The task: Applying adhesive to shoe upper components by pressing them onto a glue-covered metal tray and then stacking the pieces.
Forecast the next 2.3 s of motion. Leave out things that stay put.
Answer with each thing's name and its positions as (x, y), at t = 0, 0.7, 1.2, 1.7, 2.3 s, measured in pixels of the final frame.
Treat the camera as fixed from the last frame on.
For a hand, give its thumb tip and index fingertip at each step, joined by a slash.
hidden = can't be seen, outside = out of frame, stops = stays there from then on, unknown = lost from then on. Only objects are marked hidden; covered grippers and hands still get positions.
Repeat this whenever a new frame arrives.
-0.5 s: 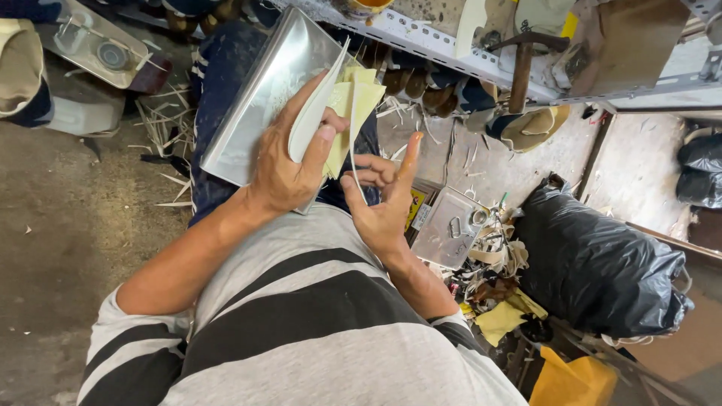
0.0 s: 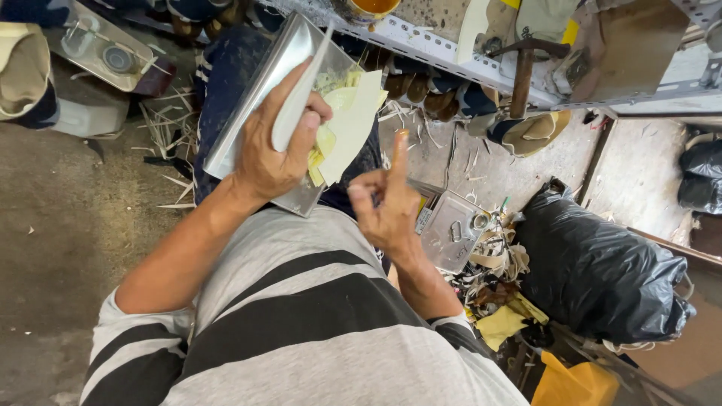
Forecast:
stack of white shoe upper pieces: (299, 94) (301, 143) (317, 148) (333, 157) (328, 153)
left hand: (316, 119)/(311, 68) (310, 149)/(310, 111) (320, 165)/(327, 124) (333, 172)/(341, 131) (327, 165)/(336, 125)
right hand: (357, 179)/(405, 134) outside (439, 43)/(423, 27) (384, 98)/(367, 67) (373, 142)/(368, 95)

